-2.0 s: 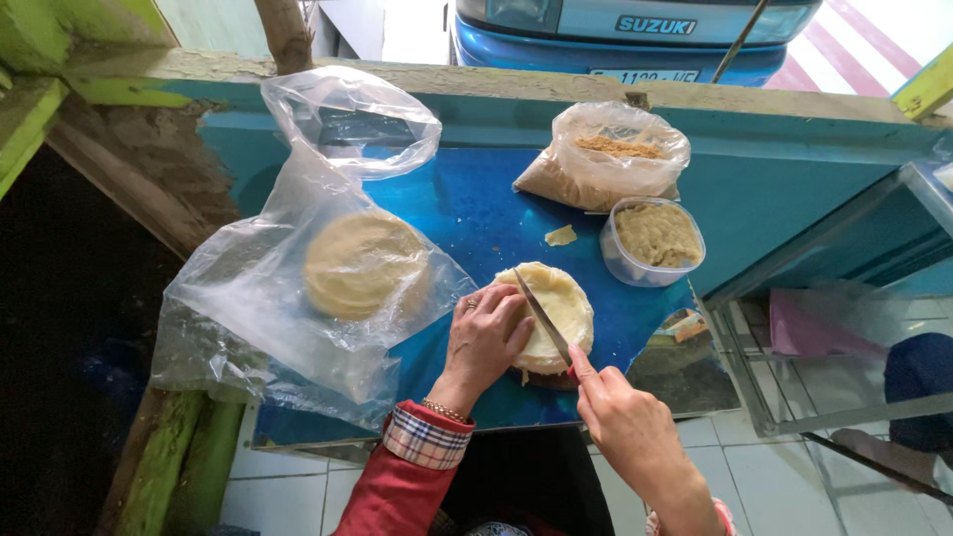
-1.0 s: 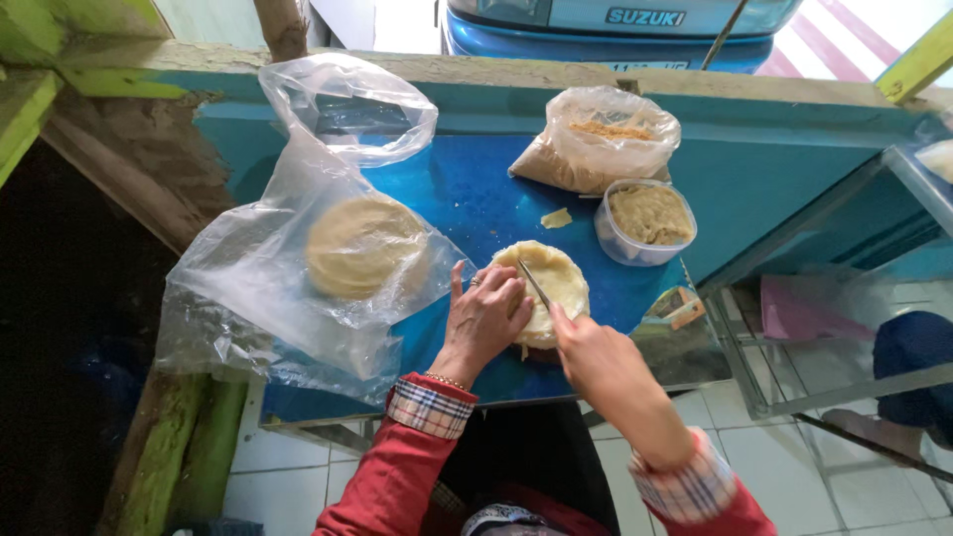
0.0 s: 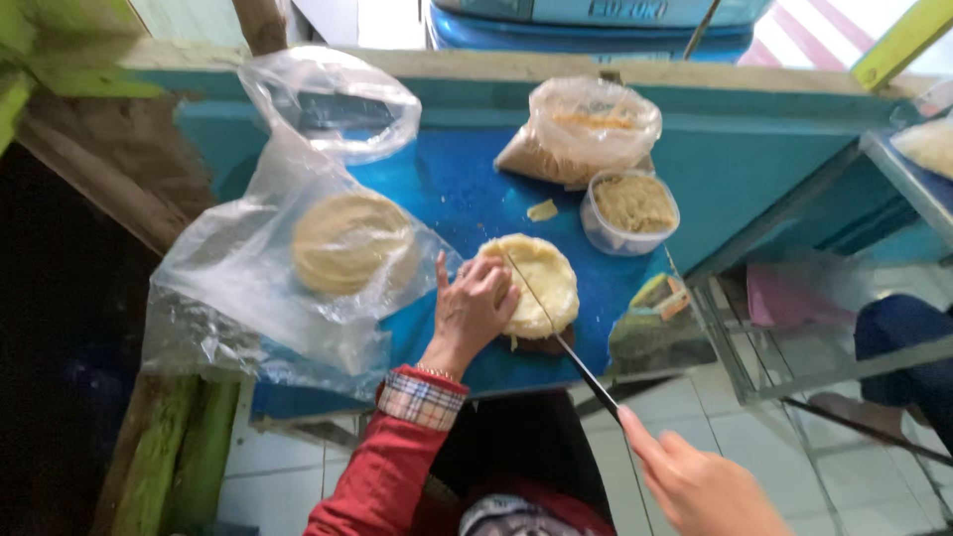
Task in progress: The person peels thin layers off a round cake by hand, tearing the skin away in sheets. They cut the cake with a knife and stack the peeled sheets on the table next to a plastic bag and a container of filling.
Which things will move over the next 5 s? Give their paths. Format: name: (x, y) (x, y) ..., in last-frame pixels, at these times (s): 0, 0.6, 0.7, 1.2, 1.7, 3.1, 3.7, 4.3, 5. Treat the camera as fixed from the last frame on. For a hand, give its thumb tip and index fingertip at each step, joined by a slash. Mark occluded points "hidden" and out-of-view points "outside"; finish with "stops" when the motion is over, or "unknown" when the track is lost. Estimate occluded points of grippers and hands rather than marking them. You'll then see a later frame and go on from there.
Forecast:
red-handled knife: (610, 406) (551, 315) (544, 304) (601, 386) (602, 277) (612, 286) stops
stack of thin pale pastry sheets: (533, 286) (533, 287) (532, 287) (535, 285) (533, 289) (553, 279) (517, 286) (526, 290) (544, 307)
left hand: (516, 288)/(508, 281) (519, 290)/(509, 282) (520, 291)/(511, 282) (516, 289)/(508, 283) (511, 269)/(480, 258) (519, 255)/(505, 243) (463, 251)/(491, 267) (512, 283)/(491, 262) (519, 335)/(506, 289)
right hand: (646, 474)/(619, 410) (563, 335)/(554, 297) (556, 327)/(547, 291) (637, 448)/(612, 389) (605, 304)/(609, 280) (699, 264)/(723, 230) (545, 255)/(555, 237) (545, 272)/(567, 251) (580, 307)/(584, 257)

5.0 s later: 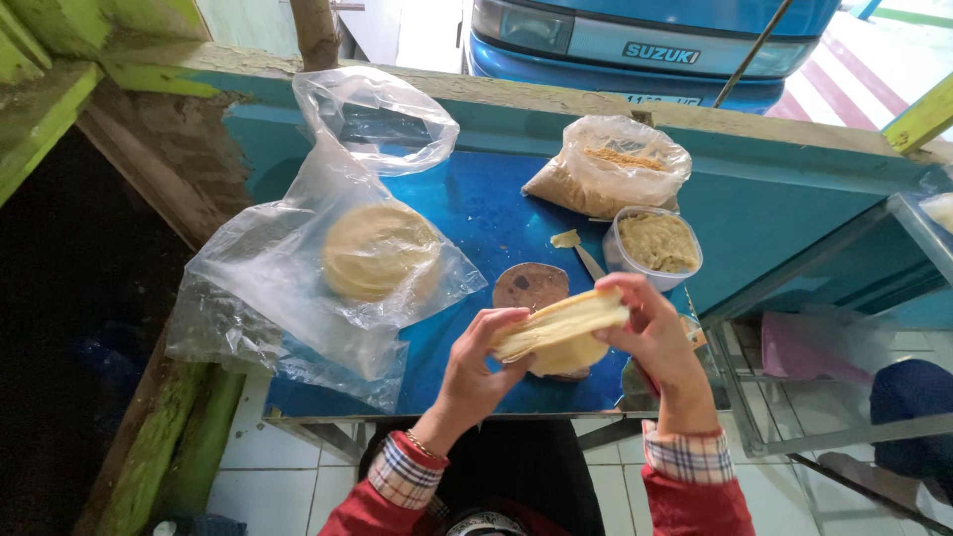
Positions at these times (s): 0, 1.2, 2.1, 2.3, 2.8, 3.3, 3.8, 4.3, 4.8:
red-handled knife: (593, 268) (629, 332) (598, 363) (583, 367) (574, 378) (572, 392) (559, 421) (570, 364) (548, 328)
stack of thin pale pastry sheets: (560, 332) (553, 301) (542, 307) (537, 307) (534, 318) (542, 314) (542, 315) (538, 320) (528, 311)
left hand: (533, 357)/(525, 310) (575, 356)/(530, 265) (537, 333)/(527, 274) (522, 351)/(537, 329) (463, 316)/(472, 303) (535, 359)/(546, 339) (461, 315)/(467, 295) (526, 343)/(556, 310) (520, 338)/(541, 308)
right hand: (595, 336)/(602, 287) (645, 360)/(643, 351) (611, 403)/(619, 356) (594, 411)/(592, 360) (591, 425)/(585, 376) (608, 437)/(587, 393) (575, 435)/(582, 461) (590, 416)/(577, 357) (570, 374)/(557, 323)

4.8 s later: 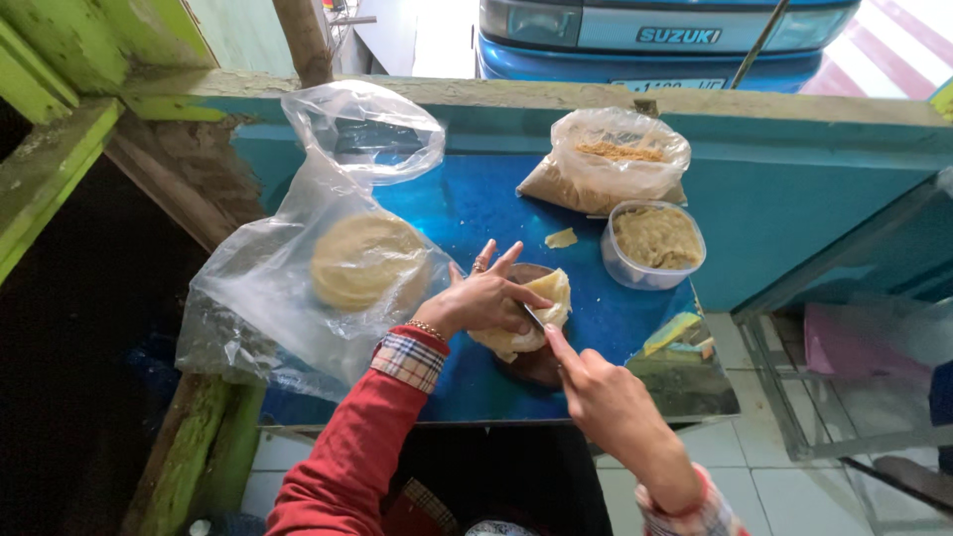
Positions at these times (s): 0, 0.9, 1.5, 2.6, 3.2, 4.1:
red-handled knife: (545, 331) (541, 325) (557, 348) hidden hidden (618, 301)
stack of thin pale pastry sheets: (529, 313) (533, 303) (527, 303) (533, 272) (527, 258) (513, 263)
left hand: (521, 341)/(543, 309) (527, 322)/(553, 298) (524, 308)/(556, 293) (557, 267)/(560, 265) (553, 259)/(550, 259) (509, 267)/(484, 259)
right hand: (567, 377)/(552, 325) (563, 372)/(550, 324) (570, 392)/(561, 339) (548, 339)/(536, 292) (540, 321)/(527, 275) (607, 317)/(621, 278)

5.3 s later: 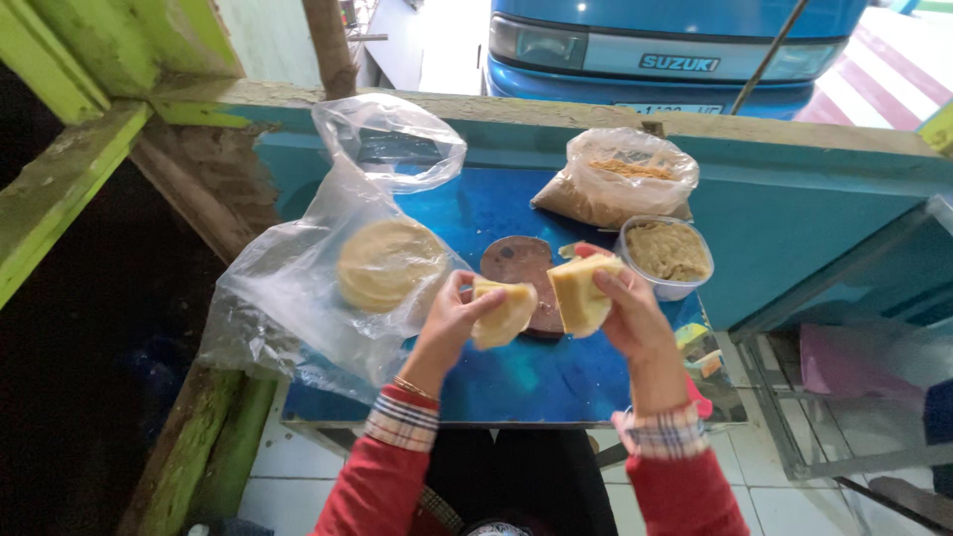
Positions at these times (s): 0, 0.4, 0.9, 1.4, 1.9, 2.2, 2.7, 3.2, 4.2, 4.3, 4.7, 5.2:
stack of thin pale pastry sheets: (578, 295) (520, 335) (504, 356) (603, 338) (618, 348) (614, 361) stops
round stack of thin pastry sheets: (393, 265) (393, 265) (393, 265) (393, 265) (393, 265) (393, 265) (393, 265) (393, 265) (393, 265) (393, 265) (402, 284) (397, 282)
large clear plastic bag: (334, 289) (334, 289) (334, 289) (334, 289) (336, 321) (317, 319) (361, 311) (403, 359) (392, 331) (388, 327) (385, 334) (402, 310)
left hand: (501, 293)/(490, 284) (496, 300)/(502, 301) (520, 370)/(486, 308) (348, 392)/(348, 366) (378, 397)/(373, 400) (417, 404)/(417, 400) (474, 380)/(507, 330) (426, 481)/(445, 446) (399, 375)/(433, 340) (395, 367)/(428, 330) outside/(511, 534) (465, 342)/(453, 305)
right hand: (598, 274)/(581, 249) (531, 323)/(533, 294) (531, 345)/(520, 315) (630, 303)/(610, 303) (644, 309)/(652, 317) (661, 316)/(679, 314) (504, 403)/(495, 395) (473, 483)/(455, 446) (416, 329)/(413, 314) (405, 323)/(400, 298) (391, 301)/(374, 275) (399, 292)/(384, 268)

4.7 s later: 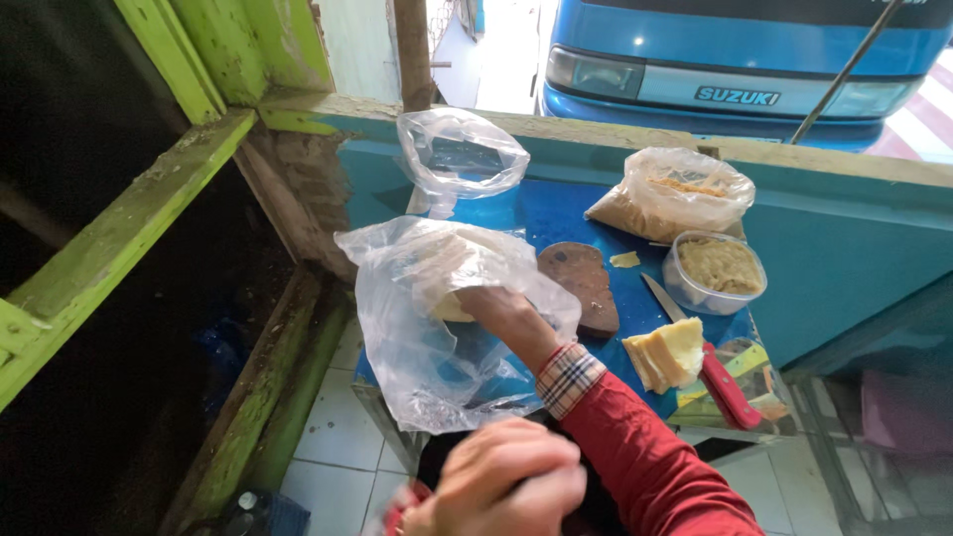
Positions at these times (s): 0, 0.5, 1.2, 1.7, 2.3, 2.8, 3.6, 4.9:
round stack of thin pastry sheets: (465, 274) (461, 275) (484, 274) (556, 463) (777, 322) (653, 235) (615, 305) (615, 305)
large clear plastic bag: (444, 320) (459, 301) (472, 290) (468, 342) (483, 332) (455, 352) stops
left hand: (557, 492)/(567, 479) (514, 337)/(506, 302) (501, 276)/(497, 255) (522, 479)/(539, 437) (622, 405)/(598, 357) (449, 445)/(456, 422) (489, 500)/(488, 461) (636, 530)/outside
right hand: (453, 288)/(440, 265) (462, 281)/(449, 259) (478, 296)/(468, 273) outside/(658, 515) (829, 317)/(825, 281) (667, 223)/(690, 196) (668, 300)/(673, 273) (649, 361)/(662, 343)

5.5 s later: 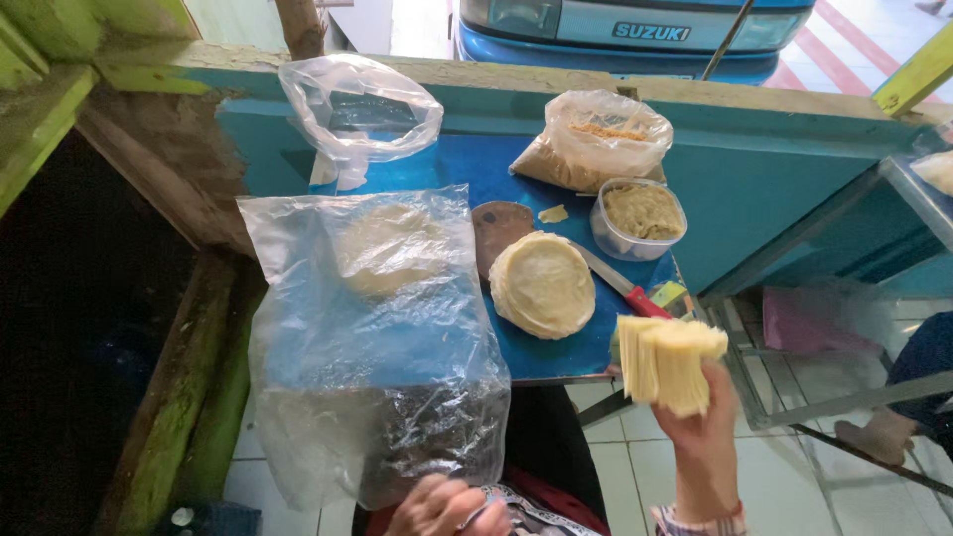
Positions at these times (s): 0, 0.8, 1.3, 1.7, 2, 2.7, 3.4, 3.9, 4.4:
stack of thin pale pastry sheets: (667, 360) (407, 353) (315, 249) (321, 216) (322, 222) (336, 180) stops
round stack of thin pastry sheets: (542, 284) (542, 284) (542, 284) (542, 284) (542, 284) (542, 284) (541, 285) (519, 307) (524, 335)
large clear plastic bag: (378, 335) (395, 324) (419, 322) (392, 298) (392, 298) (347, 300) (315, 279) stops
left hand: (498, 514)/(498, 498) (529, 437)/(530, 415) (563, 431)/(571, 416) (497, 390)/(501, 380) (513, 395)/(516, 377) (430, 329)/(413, 297) (488, 288)/(471, 280) (495, 297)/(478, 267) (504, 343)/(507, 301)
right hand: (696, 357)/(670, 328) (419, 345)/(410, 325) (323, 255)/(324, 236) (339, 270)/(338, 238) (333, 299)/(330, 258) (516, 393)/(528, 360) (570, 279)/(590, 261) (550, 298)/(552, 294) (545, 364)/(567, 302)

